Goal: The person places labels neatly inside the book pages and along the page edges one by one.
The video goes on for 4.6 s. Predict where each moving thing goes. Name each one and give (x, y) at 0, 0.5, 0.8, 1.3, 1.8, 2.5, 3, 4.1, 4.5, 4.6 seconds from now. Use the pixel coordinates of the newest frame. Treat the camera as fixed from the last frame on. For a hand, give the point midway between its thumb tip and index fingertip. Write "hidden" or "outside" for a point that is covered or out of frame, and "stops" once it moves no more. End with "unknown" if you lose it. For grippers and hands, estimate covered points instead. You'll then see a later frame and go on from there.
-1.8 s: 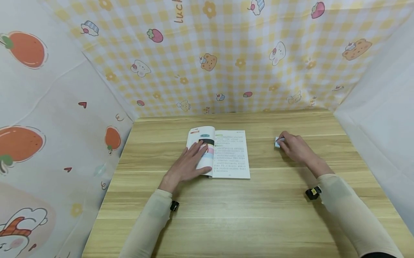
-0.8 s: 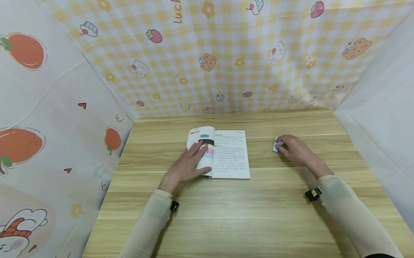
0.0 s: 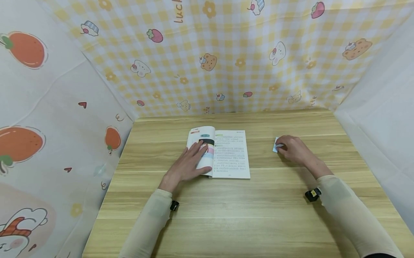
light blue sticky label: (276, 145) (276, 143) (277, 142) (277, 141) (275, 142) (273, 143) (269, 147) (257, 148) (253, 149) (251, 149)
right hand: (275, 148) (275, 144) (276, 143) (277, 140) (275, 141) (270, 145) (264, 146) (251, 148) (248, 149) (247, 149)

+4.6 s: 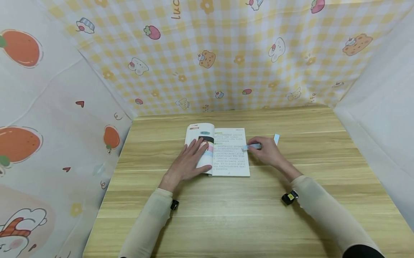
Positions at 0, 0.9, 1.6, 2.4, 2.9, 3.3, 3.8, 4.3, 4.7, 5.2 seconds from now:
right hand: (246, 146) (243, 148) (243, 149) (243, 150) (243, 150) (242, 150) (243, 151) (242, 155) (241, 155) (239, 157)

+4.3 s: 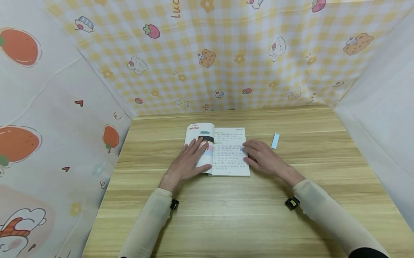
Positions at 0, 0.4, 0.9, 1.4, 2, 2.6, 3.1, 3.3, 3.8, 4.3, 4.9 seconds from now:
right hand: (242, 154) (241, 155) (239, 156) (239, 156) (241, 159) (241, 169) (242, 172) (241, 172) (241, 171) (243, 172) (245, 169)

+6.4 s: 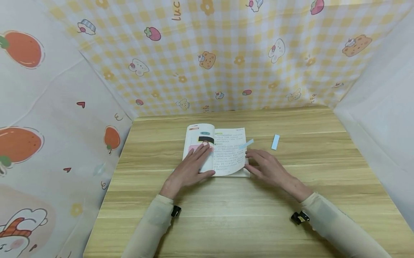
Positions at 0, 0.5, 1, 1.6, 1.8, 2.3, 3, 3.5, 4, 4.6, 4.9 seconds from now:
printed page of the open book: (230, 151) (230, 151) (230, 151) (229, 151) (228, 150) (229, 149) (226, 148) (223, 148) (224, 148) (221, 149) (218, 151)
right hand: (244, 162) (243, 161) (243, 160) (240, 160) (238, 161) (234, 164) (228, 165) (224, 165) (224, 163) (220, 166) (218, 168)

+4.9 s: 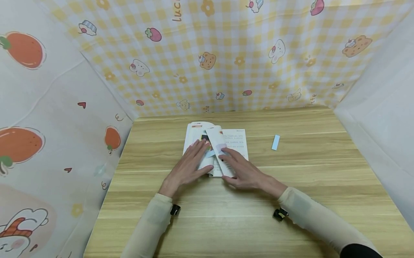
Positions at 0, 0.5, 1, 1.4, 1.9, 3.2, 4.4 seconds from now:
printed page of the open book: (219, 151) (215, 152) (210, 153) (208, 152) (203, 150) (199, 149) (199, 151)
right hand: (219, 168) (215, 171) (214, 171) (215, 170) (213, 170) (211, 165) (227, 164)

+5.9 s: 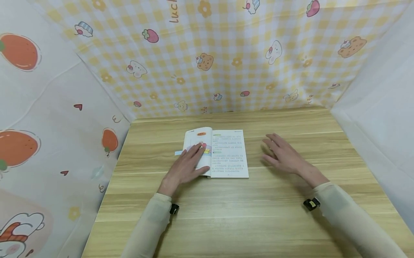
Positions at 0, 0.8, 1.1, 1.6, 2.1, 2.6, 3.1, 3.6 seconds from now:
right hand: (262, 148) (273, 141) stops

